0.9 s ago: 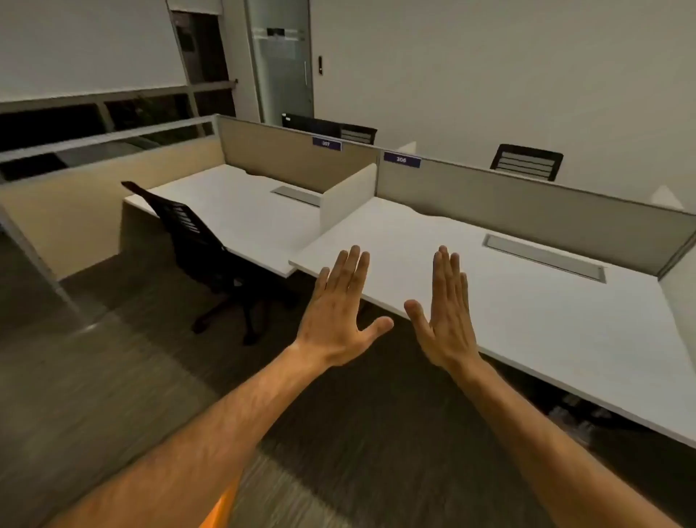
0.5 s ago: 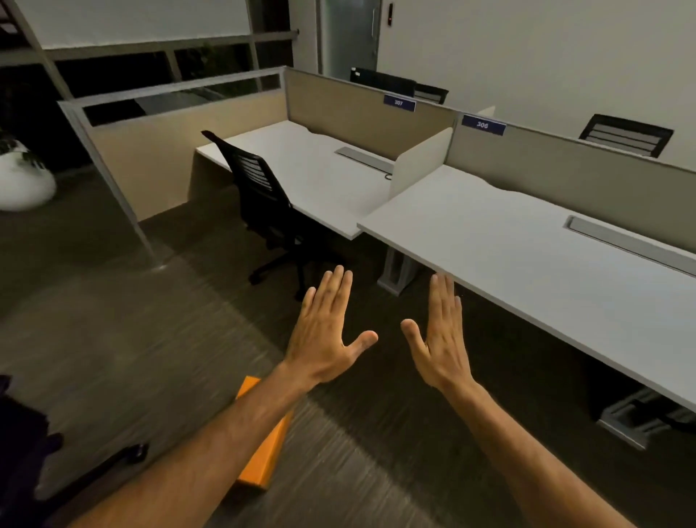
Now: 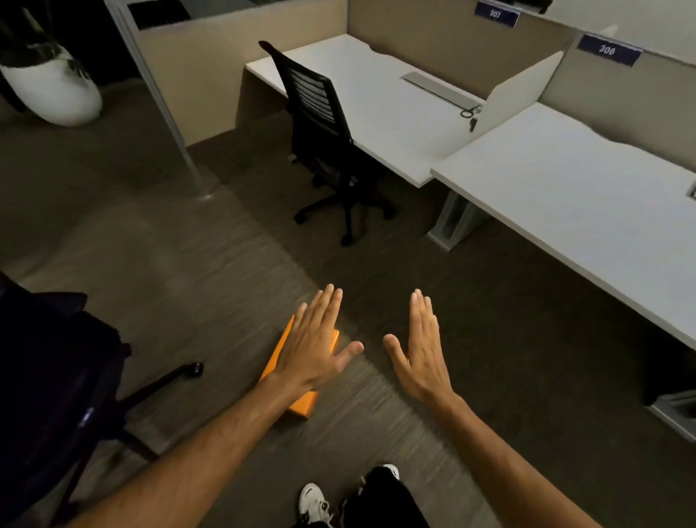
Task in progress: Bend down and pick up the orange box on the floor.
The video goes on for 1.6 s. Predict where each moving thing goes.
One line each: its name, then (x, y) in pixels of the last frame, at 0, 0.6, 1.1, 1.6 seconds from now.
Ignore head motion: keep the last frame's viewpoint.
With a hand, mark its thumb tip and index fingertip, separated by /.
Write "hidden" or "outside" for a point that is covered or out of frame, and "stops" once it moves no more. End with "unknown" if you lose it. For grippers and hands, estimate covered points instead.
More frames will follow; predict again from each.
left hand: (360, 341)/(336, 288) (309, 337)/(295, 318) (288, 369)/(279, 356) (280, 378)/(264, 367)
right hand: (383, 332)/(412, 293) (330, 338)/(348, 322) (312, 373)/(327, 359) (306, 384)/(322, 371)

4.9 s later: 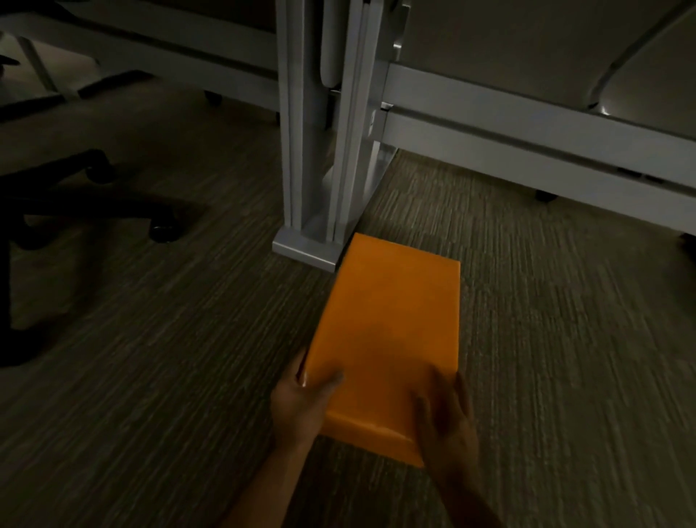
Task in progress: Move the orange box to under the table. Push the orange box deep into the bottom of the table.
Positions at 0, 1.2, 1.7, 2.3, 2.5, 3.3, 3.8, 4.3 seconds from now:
orange box: (386, 343) (400, 294) (396, 298) (390, 296) (380, 294) (378, 287) (378, 286) (380, 278)
left hand: (346, 376)/(323, 353) (368, 296)/(344, 275) (318, 337)/(326, 325) (318, 323)/(327, 324) (309, 322)/(316, 320) (307, 314)/(315, 313) (308, 306)/(300, 267) (322, 298)/(327, 280)
right hand: (418, 398)/(440, 369) (430, 327)/(443, 309) (458, 374)/(451, 365) (430, 367)/(422, 356) (421, 362)/(411, 354) (419, 353)/(402, 360) (439, 341)/(448, 316) (401, 337)/(409, 305)

